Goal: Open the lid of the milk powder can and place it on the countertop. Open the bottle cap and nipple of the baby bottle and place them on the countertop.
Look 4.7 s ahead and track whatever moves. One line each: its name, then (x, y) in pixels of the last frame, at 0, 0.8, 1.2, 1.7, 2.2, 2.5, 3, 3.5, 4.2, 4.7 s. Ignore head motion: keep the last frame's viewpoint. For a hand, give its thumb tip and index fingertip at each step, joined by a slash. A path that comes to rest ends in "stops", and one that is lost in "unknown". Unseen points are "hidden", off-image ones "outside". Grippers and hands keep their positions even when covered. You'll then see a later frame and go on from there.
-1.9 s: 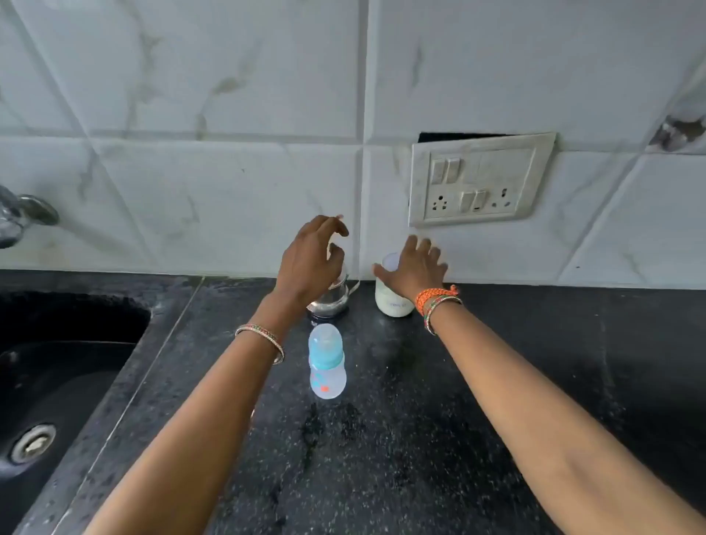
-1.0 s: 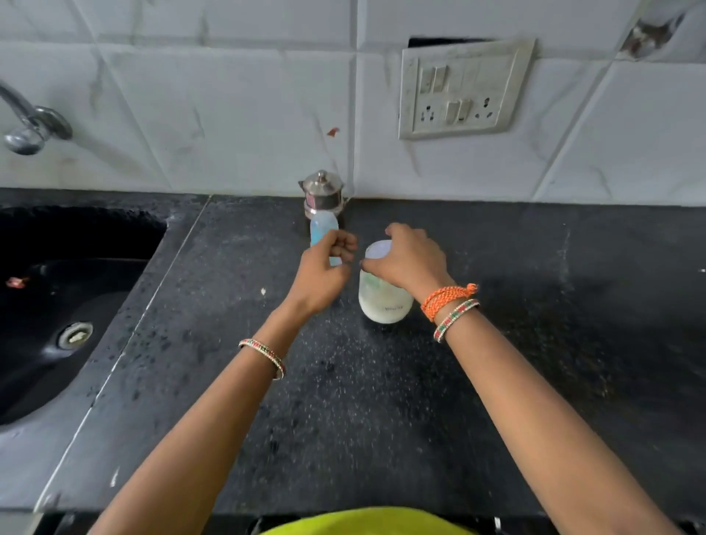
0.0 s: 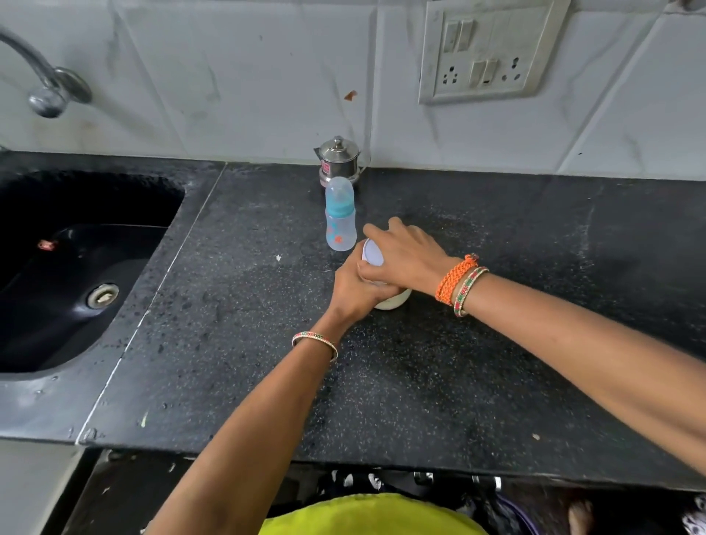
clear milk powder jar: (389, 291) (395, 288) (396, 287) (394, 287) (394, 287) (393, 288) (394, 289) (392, 287) (422, 241) (421, 236)
round lavender jar lid: (378, 254) (379, 257) (381, 255) (385, 249) (387, 250) (386, 256) (386, 254) (385, 254) (453, 248) (401, 294)
left hand: (402, 289)/(385, 253) (412, 288)/(387, 246) (410, 289)/(386, 244) (410, 289)/(386, 241) (412, 288)/(386, 245) (409, 291)/(387, 249) (411, 288)/(382, 239) (407, 289)/(381, 240) (429, 272)/(396, 213) (335, 268)/(327, 235)
right hand: (359, 264)/(365, 230) (388, 263)/(376, 239) unknown

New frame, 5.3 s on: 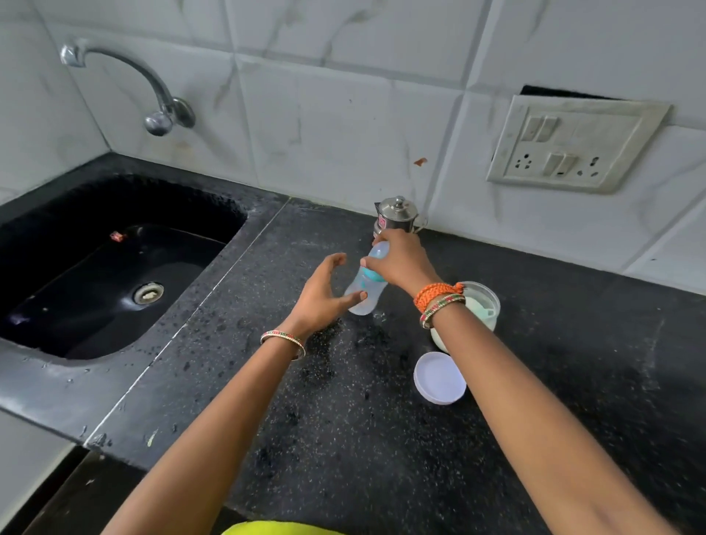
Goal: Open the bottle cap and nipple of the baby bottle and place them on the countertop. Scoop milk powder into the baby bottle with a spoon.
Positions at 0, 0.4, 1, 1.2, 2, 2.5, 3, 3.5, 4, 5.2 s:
translucent baby bottle: (365, 293) (314, 331) (294, 324) (298, 313) (303, 301) (299, 330) (300, 322) (316, 326) (326, 329) (326, 329)
clear dome bottle cap: (379, 254) (343, 288) (342, 262) (375, 279) (378, 289) (380, 296) stops
bottle nipple with turquoise ring: (374, 270) (335, 302) (310, 285) (309, 273) (330, 287) (330, 303) (354, 284) (369, 336) (377, 348) (377, 348)
left hand: (365, 292)/(345, 255) (347, 328)/(343, 306) (322, 313)/(323, 296) (320, 295)/(320, 280) (332, 317)/(323, 280) (329, 335)/(328, 311) (321, 326)/(326, 300) (337, 334)/(329, 296) (349, 280)/(339, 241) (419, 311)/(431, 290)
right hand: (363, 259)/(375, 246) (334, 308)/(328, 285) (346, 258)/(357, 248) (374, 277)/(387, 266) (334, 248)/(330, 280) (320, 319)/(323, 297) (340, 307)/(344, 277) (358, 344)/(375, 312) (427, 284)/(425, 279) (478, 298)/(482, 298)

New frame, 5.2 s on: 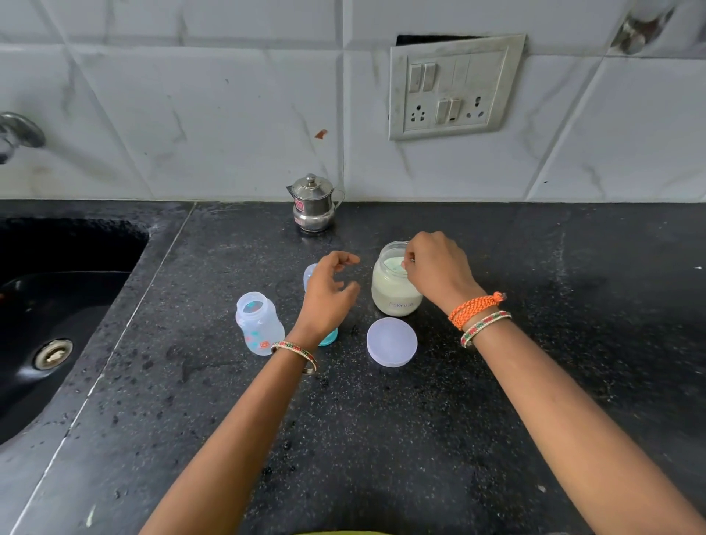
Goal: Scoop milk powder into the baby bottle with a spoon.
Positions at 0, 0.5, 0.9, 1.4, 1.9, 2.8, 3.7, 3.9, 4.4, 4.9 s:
small pale blue scoop: (398, 266) (402, 265) (413, 264) (412, 266) (417, 266) (269, 293) (256, 284) (258, 285) (266, 289) (275, 282)
left hand: (355, 284)/(360, 260) (349, 285)/(355, 263) (351, 284)/(357, 265) (341, 289)/(347, 268) (336, 291)/(341, 271) (274, 341)/(248, 300) (273, 315)/(251, 292) (272, 315)/(251, 291) (275, 319)/(253, 295) (279, 331)/(257, 301)
right hand: (406, 255)/(410, 254) (419, 255)/(423, 266) (435, 254)/(435, 267) (439, 259)/(435, 269) (442, 261)/(440, 274) (295, 283)/(294, 290) (281, 288)/(277, 280) (281, 287)/(277, 278) (292, 286)/(287, 280) (306, 289)/(304, 285)

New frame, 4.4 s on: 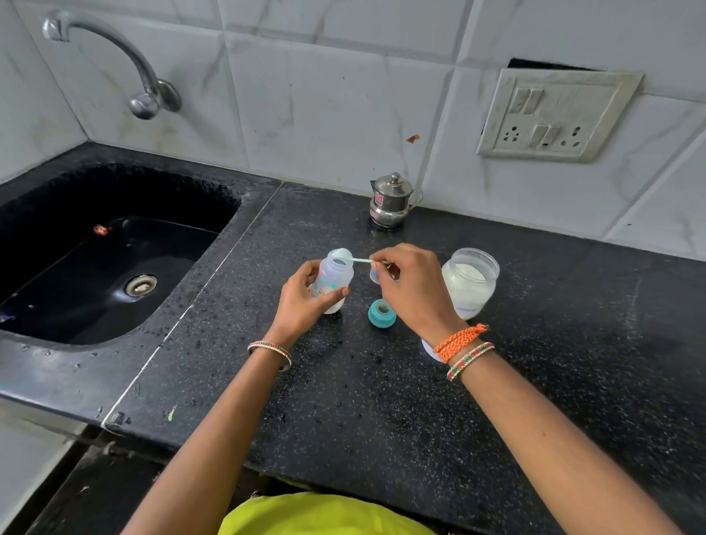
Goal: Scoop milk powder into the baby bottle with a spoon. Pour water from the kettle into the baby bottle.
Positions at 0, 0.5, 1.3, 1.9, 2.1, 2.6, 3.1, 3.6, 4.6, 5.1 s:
translucent baby bottle: (332, 283) (332, 289) (334, 286) (334, 286) (334, 286) (334, 286) (334, 286) (334, 286) (338, 280) (339, 270)
small pale blue scoop: (353, 259) (360, 256) (471, 265) (471, 271) stops
small steel kettle: (390, 201) (390, 201) (390, 201) (390, 201) (390, 201) (390, 201) (391, 194) (405, 164) (391, 249) (393, 242)
left hand: (348, 291)/(332, 266) (349, 303)/(333, 273) (440, 269)/(438, 222) (435, 280)/(436, 238) (428, 254)/(429, 212) (363, 187)/(366, 166) (358, 209)/(363, 191) (323, 232)/(329, 211) (353, 288)/(327, 267) (356, 279)/(334, 250)
right hand: (377, 261)/(372, 256) (385, 268)/(385, 264) (490, 255)/(488, 264) (491, 254)/(485, 274) (499, 230)/(486, 246) (415, 204)/(429, 194) (400, 197)/(417, 191) (419, 160)/(438, 161) (405, 233)/(418, 224) (396, 222)/(403, 208)

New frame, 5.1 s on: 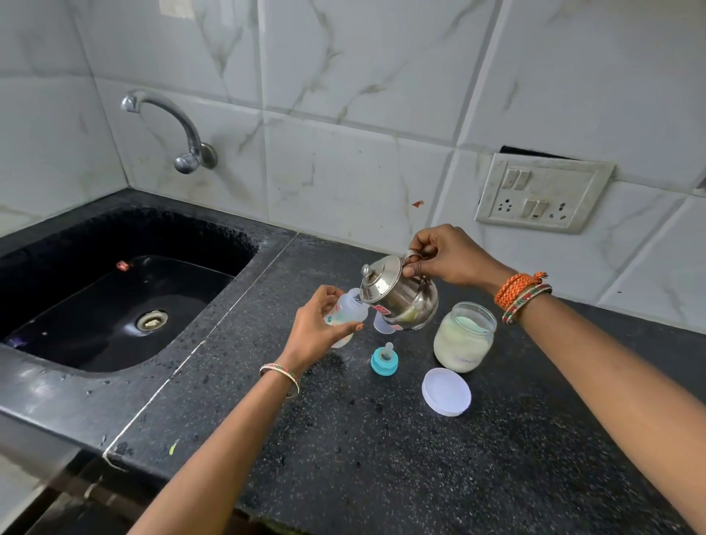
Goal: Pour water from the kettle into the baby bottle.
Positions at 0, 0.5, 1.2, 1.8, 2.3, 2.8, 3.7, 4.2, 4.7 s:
translucent baby bottle: (346, 315) (350, 314) (358, 316) (357, 316) (357, 318) (359, 318) (358, 322) stops
small steel kettle: (398, 292) (410, 293) (421, 287) (427, 283) (425, 279) (422, 276) stops
left hand: (362, 325)/(343, 297) (368, 326)/(347, 296) (375, 327)/(354, 298) (375, 328)/(353, 299) (375, 329)/(352, 301) (376, 329)/(354, 301) (376, 334)/(354, 305) stops
right hand: (401, 275)/(408, 262) (407, 265)/(414, 252) (412, 260)/(421, 246) (415, 255)/(423, 240) (412, 251)/(420, 238) (408, 249)/(414, 236) (407, 250)/(412, 232) (403, 250)/(403, 229) (402, 250)/(400, 232)

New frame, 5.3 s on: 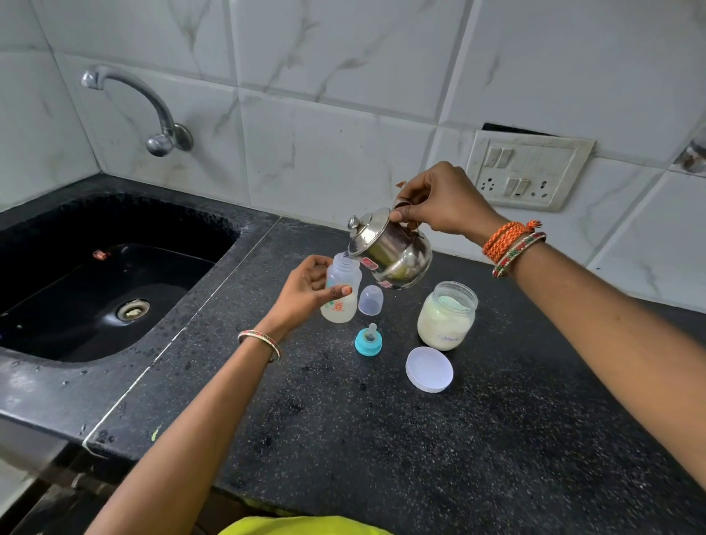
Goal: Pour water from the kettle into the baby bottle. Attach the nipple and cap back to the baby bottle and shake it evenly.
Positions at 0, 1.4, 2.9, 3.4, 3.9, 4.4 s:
translucent baby bottle: (341, 289) (333, 319) stops
bottle nipple with turquoise ring: (368, 340) (368, 340) (368, 340) (368, 340) (359, 351) (345, 289)
small steel kettle: (389, 249) (382, 239) (388, 234) stops
left hand: (346, 294)/(337, 268) (343, 333)/(337, 289) (386, 252)/(374, 232) (354, 230)/(352, 239) (310, 318)/(317, 285) (341, 333)/(335, 306)
right hand: (387, 218)/(395, 206) (406, 216)/(416, 220) (407, 233)/(408, 230) (379, 311)/(370, 305) (351, 365)/(353, 342) (356, 279)/(343, 276)

